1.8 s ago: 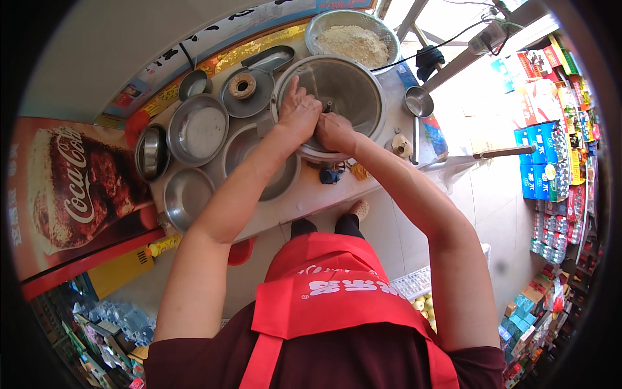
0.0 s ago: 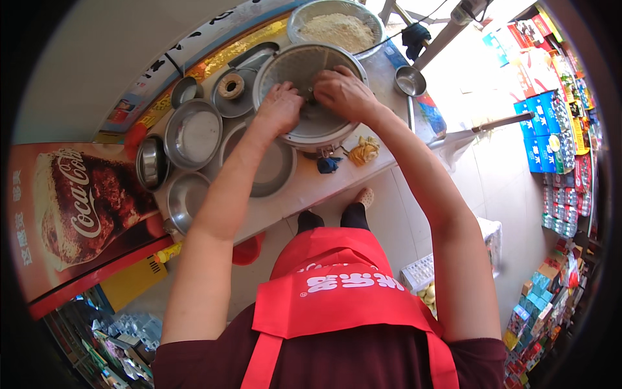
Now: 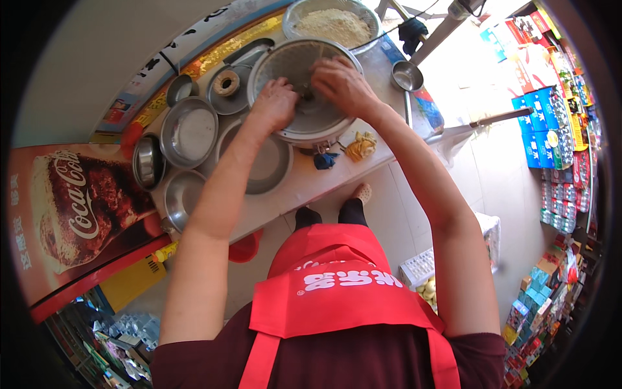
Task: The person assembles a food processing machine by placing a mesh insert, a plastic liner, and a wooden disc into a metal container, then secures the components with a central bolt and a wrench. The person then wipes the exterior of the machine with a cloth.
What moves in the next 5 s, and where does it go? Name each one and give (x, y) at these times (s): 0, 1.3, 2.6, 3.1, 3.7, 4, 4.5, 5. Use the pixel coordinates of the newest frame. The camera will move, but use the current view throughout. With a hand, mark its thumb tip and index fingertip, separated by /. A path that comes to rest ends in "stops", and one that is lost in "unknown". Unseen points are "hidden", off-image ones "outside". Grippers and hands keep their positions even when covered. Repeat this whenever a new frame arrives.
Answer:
yellow plastic disc: (394, 120) (394, 120) hidden hidden hidden (259, 166) (256, 170) (220, 168)
left hand: (290, 104)/(292, 104) (287, 97)/(291, 92) (242, 185)/(238, 179) (256, 186)/(254, 180) (269, 187)/(270, 182) (252, 182)/(249, 180) (250, 173)/(262, 173) (197, 182)/(232, 152)
right hand: (320, 88)/(315, 85) (353, 131)/(358, 122) (389, 134)/(408, 128) (396, 136)/(409, 134) (358, 148)/(363, 147) (267, 166)/(270, 161) (260, 169)/(260, 167) (245, 166)/(244, 155)

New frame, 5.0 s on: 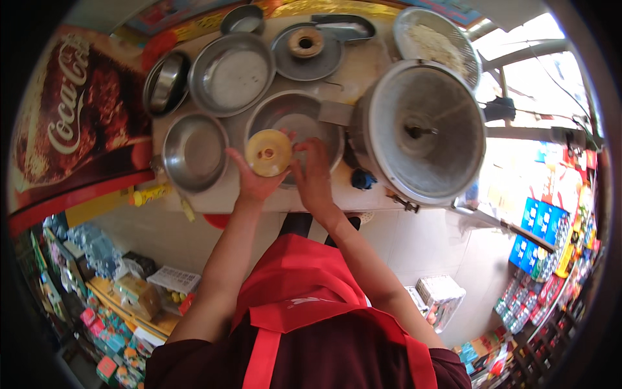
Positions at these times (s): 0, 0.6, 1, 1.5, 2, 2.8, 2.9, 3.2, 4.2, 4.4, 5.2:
yellow plastic disc: (268, 153) (407, 123) (421, 125) (408, 124) (414, 122) (409, 123) (408, 122) (408, 118) (417, 133) stops
left hand: (224, 147)/(282, 130) (396, 112)/(399, 102) (416, 116)/(418, 105) (403, 103)/(404, 100) (404, 107)/(406, 106) (377, 132)/(391, 141) (375, 134)/(394, 142) (377, 140)/(404, 148) (375, 118)/(401, 126) (378, 119)/(400, 124) (372, 99)/(407, 84)
right hand: (296, 160)/(301, 147) (436, 142)/(431, 133) (437, 143)/(432, 138) (423, 139)/(422, 138) (421, 140)/(420, 141) (421, 135)/(419, 136) (419, 134)/(417, 133) (416, 128)/(416, 127) (449, 201)/(453, 192) (414, 203)/(422, 193) (423, 191)/(420, 189)

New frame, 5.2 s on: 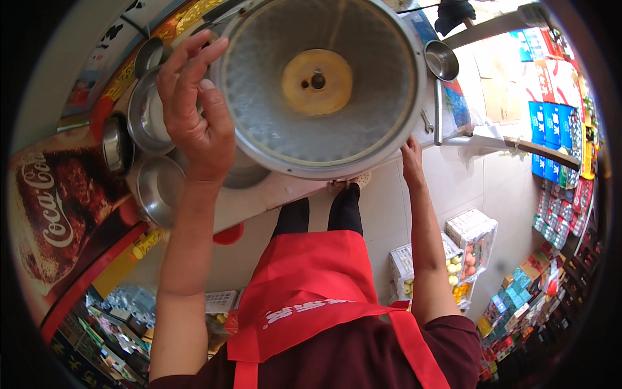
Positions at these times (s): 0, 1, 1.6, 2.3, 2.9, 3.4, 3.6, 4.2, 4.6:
brown round grinding disc: hidden (244, 143) (223, 155) (239, 154) (235, 167) (189, 175) (178, 168) (373, 61) (327, 52)
left hand: (214, 86)/(231, 44) (255, 174)/(239, 160) (230, 164)/(230, 151) (241, 172)/(237, 158) (225, 168)/(231, 165) (189, 181)/(190, 167) (172, 179)/(172, 155) (300, 157)/(245, 88) (322, 162)/(254, 105)
right hand: (397, 137)/(395, 135) (253, 157)/(255, 145) (241, 140)/(232, 149) (251, 143)/(244, 151) (245, 177)/(244, 168) (210, 196)/(175, 148) (203, 199)/(154, 124) (410, 69)/(352, 26) (294, 83)/(349, 25)

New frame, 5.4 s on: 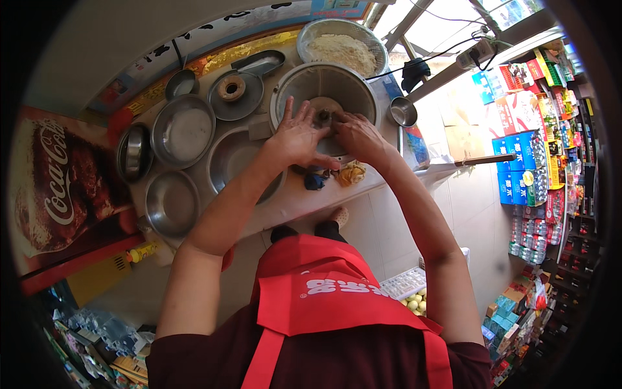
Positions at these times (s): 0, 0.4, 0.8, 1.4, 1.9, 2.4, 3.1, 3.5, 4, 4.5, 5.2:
brass feed sleeve: hidden hidden hidden (362, 150) (362, 150) hidden hidden (280, 182) (392, 128) (323, 113) (320, 114)
left hand: (336, 173)/(328, 125) (324, 187)/(325, 131) (320, 184)/(325, 129) (313, 187)/(314, 135) (305, 183)/(320, 133) (303, 180)/(324, 131) (314, 178)/(325, 133) (312, 177)/(325, 130) (316, 176)/(326, 131) (316, 176)/(328, 132) (314, 177)/(319, 135)
right hand: (339, 139)/(335, 131) (340, 140)/(337, 139) (335, 142)/(337, 141) (332, 142)/(332, 143) (364, 173)/(367, 165) (347, 156)/(349, 153) (247, 172)/(249, 170) (277, 178)/(278, 180) (400, 129)/(401, 124) (330, 116)/(331, 105) (326, 116)/(328, 107)

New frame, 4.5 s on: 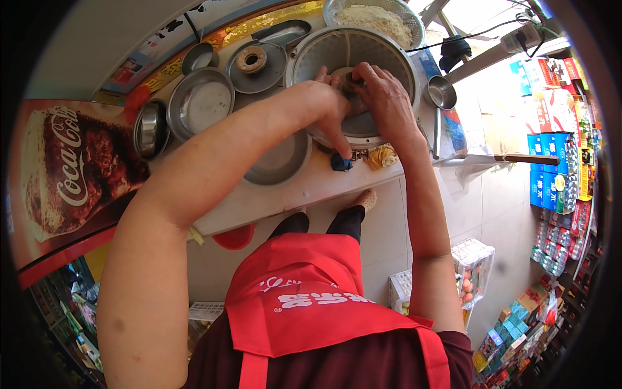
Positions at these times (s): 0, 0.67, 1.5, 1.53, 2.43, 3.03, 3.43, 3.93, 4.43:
small metal nut: (402, 97) (402, 97) (402, 97) (402, 97) (333, 128) (282, 154) (382, 149) (434, 72) hidden
left hand: (341, 159)/(357, 107) (339, 160)/(347, 110) (326, 160)/(350, 108) (326, 160)/(350, 109) (331, 158)/(354, 108) (334, 160)/(354, 108) (334, 159)/(362, 102) (349, 165)/(361, 104) (347, 163)/(361, 105)
right hand: (359, 89)/(361, 75) (356, 88)/(357, 78) (396, 102)/(400, 96) (397, 102)/(400, 96) (362, 147)/(365, 141) (283, 156)/(281, 147) (382, 145)/(379, 139) (430, 84)/(425, 72) (358, 89)/(352, 79)

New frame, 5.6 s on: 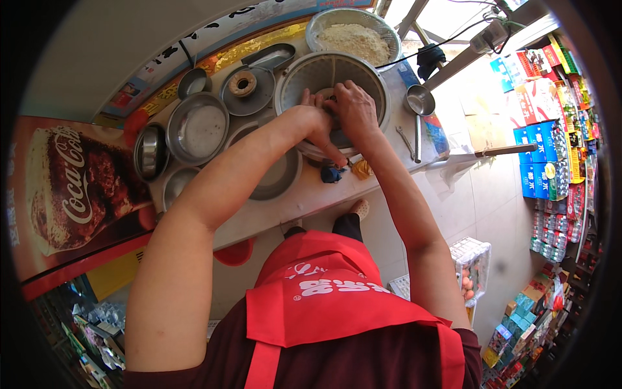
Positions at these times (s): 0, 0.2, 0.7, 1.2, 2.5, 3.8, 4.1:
right hand: (328, 104)/(338, 98) (330, 105)/(338, 96) (343, 107)/(340, 93) (349, 110)/(344, 101) (323, 105)/(325, 98) stops

